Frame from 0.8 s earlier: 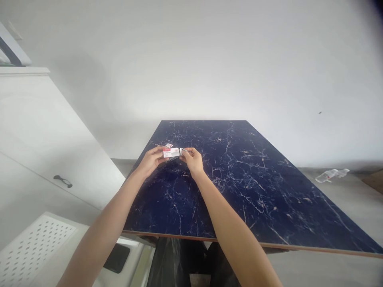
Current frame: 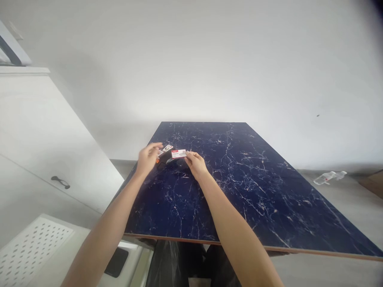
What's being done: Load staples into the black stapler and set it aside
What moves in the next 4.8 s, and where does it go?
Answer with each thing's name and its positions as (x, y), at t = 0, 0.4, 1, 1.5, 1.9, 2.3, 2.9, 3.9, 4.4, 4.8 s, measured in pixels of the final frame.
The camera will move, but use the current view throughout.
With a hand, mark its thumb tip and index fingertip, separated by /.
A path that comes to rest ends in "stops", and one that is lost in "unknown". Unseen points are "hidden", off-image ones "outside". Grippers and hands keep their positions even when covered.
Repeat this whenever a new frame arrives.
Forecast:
red and white staple box: (179, 153) (184, 161) stops
red and white staple box: (160, 152) (158, 153) (174, 152) stops
left hand: (157, 148)/(161, 144) (155, 153)/(154, 153) (169, 154)/(172, 148) (169, 153)/(170, 150) (168, 154)/(170, 151) (169, 154)/(171, 151) (169, 154)/(172, 151) stops
right hand: (186, 152)/(189, 154) (190, 154)/(191, 154) (183, 150)/(183, 150) (189, 148)/(189, 148) (184, 151)/(186, 149) stops

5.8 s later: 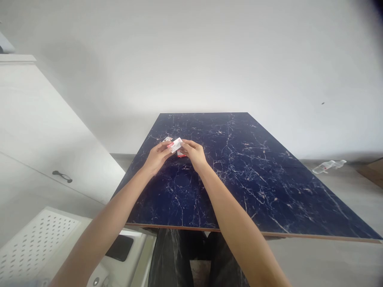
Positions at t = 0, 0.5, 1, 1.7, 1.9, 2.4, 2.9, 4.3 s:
black stapler with orange button: hidden (169, 149) (167, 150) (167, 150) (167, 152) (197, 168) (207, 168) (209, 163)
red and white staple box: (182, 153) (183, 151) (180, 148) (180, 147) (180, 148) (210, 157) (228, 173) (228, 173)
red and white staple box: (175, 145) (172, 161) stops
small white box with black print: (168, 139) (168, 139) (168, 139) (166, 140) (165, 143) (201, 155) (210, 149) (210, 149)
left hand: (172, 148)/(172, 144) (169, 150)/(169, 149) (164, 154)/(165, 150) (168, 144)/(169, 140) (168, 146)/(170, 141) (199, 158)/(201, 153) (192, 174)/(197, 165) (195, 162)/(196, 159)
right hand: (182, 142)/(180, 142) (189, 155)/(186, 149) (184, 153)/(184, 150) (182, 155)/(183, 146) (181, 154)/(183, 143) (208, 163)/(203, 149) (221, 164)/(217, 159) (220, 166)/(220, 165)

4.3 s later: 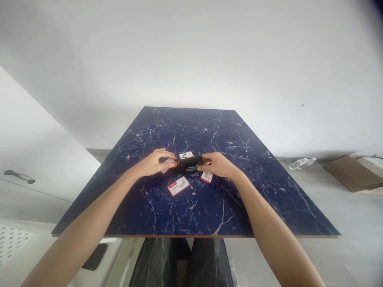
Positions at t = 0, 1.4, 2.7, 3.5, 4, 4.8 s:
red and white staple box: (178, 186) (188, 166) (179, 156) (180, 157) (177, 152) (179, 153)
left hand: (173, 162)/(177, 159) (183, 172)/(190, 159) (172, 153)/(175, 151) (174, 154)/(176, 151) (171, 151)/(173, 148) (171, 152)/(175, 148)
right hand: (200, 167)/(201, 166) (192, 166)/(189, 159) (192, 161)/(189, 161) (194, 159)/(191, 161) (215, 141)/(213, 141) (199, 151)/(198, 154)

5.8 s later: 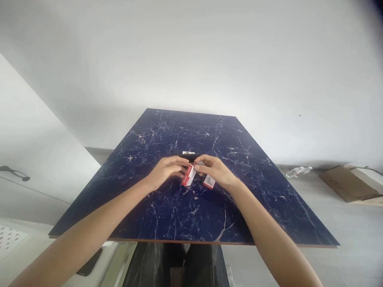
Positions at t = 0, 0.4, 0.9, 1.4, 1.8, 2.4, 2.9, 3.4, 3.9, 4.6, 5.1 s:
black stapler with orange button: (190, 159) (190, 159) (193, 160) (192, 161) (192, 161) (187, 160) (185, 161) (193, 164) (190, 167) stops
red and white staple box: (209, 181) (209, 181) (209, 181) (209, 181) (209, 181) (209, 181) (209, 181) (209, 181) (210, 173) (180, 191) (172, 175)
red and white staple box: (189, 175) (189, 182) (189, 182) (189, 182) (189, 182) (189, 182) (189, 182) (189, 182) (189, 182) (179, 194) (171, 180)
red and white staple box: hidden hidden hidden hidden hidden hidden hidden hidden (167, 165) (173, 176) (172, 183)
silver strip of staples: hidden (212, 153) (208, 158) (204, 163) (205, 162) (204, 164) hidden hidden hidden hidden hidden
left hand: (182, 168)/(189, 164) (184, 170)/(187, 166) (185, 173)/(191, 170) (182, 167)/(187, 167) (182, 169)/(188, 168) (176, 168)/(179, 150) (176, 167)/(178, 152) (186, 169)/(186, 156) (170, 174)/(174, 156) (170, 186)/(180, 156) (169, 190)/(181, 157)
right hand: (196, 165)/(196, 163) (211, 150)/(209, 152) (206, 159)/(204, 157) (203, 165)/(200, 162) (203, 164)/(200, 161) (212, 160)/(214, 164) (203, 171)/(204, 167) (205, 164)/(211, 165) (207, 177)/(216, 177) (180, 197)/(186, 194) (176, 175)/(182, 167)

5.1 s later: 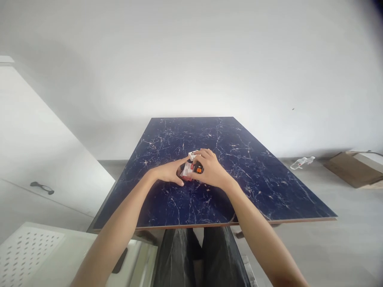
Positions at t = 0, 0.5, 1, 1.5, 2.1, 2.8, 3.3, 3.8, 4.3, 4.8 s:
black stapler with orange button: (199, 166) (202, 163) (201, 162) (200, 162) (200, 162) (201, 160) (232, 150) (271, 144) (271, 153) (271, 153)
red and white staple box: (188, 169) (192, 165) (193, 167) (193, 167) (193, 168) (193, 167) (226, 158) (263, 150) (263, 155) (263, 155)
red and white staple box: (186, 175) (193, 172) (194, 173) (193, 174) (193, 176) (193, 173) (227, 164) (260, 154) (263, 160) (263, 160)
red and white staple box: (186, 179) (193, 175) (194, 177) (193, 178) (193, 178) (194, 177) (216, 172) (239, 168) (262, 163) (262, 163)
small white box with black print: (193, 155) (193, 155) (193, 155) (192, 155) (194, 158) (193, 158) (224, 151) (259, 145) (255, 149) (255, 149)
left hand: (185, 184)/(191, 156) (195, 180)/(196, 153) (199, 180)/(196, 154) (184, 153)/(185, 151) (194, 172)/(192, 151) (196, 179)/(195, 151) (230, 169)/(228, 143) (269, 161)/(262, 137) (201, 157)/(196, 143) (195, 158)/(187, 150)
right hand: (190, 170)/(194, 163) (200, 158)/(203, 152) (200, 158)/(201, 155) (200, 158)/(201, 156) (200, 158)/(202, 159) (200, 158)/(202, 159) (233, 151)/(233, 153) (281, 144)/(273, 145) (211, 158)/(211, 142) (194, 160)/(200, 149)

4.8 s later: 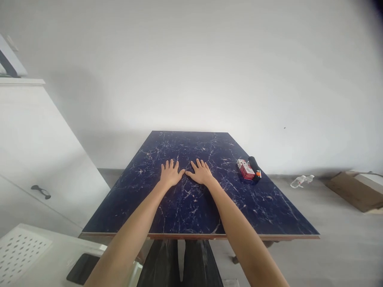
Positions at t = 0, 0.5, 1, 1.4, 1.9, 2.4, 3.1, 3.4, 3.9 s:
black stapler with orange button: (255, 168) (255, 168) (255, 168) (255, 168) (252, 163) (189, 155) (160, 163) stops
red and white staple box: (248, 170) (248, 170) (248, 170) (248, 170) (247, 167) (186, 162) (154, 163) (149, 161) (150, 161)
small white box with black print: (241, 164) (241, 164) (241, 164) (241, 164) (241, 162) (184, 157) (156, 156) stops
left hand: (186, 169)/(180, 161) (187, 169)/(183, 156) (186, 170)/(183, 161) (185, 169)/(185, 162) (166, 166)/(167, 159) (161, 168)/(165, 159) (151, 160)/(154, 159) (151, 164)/(154, 158) (151, 167)/(150, 157)
right hand: (186, 171)/(192, 161) (193, 165)/(199, 155) (194, 170)/(198, 161) (220, 157)/(220, 153) (243, 170)/(257, 162) (183, 167)/(193, 153) (152, 171)/(161, 159) (165, 167)/(164, 162) (171, 166)/(172, 152)

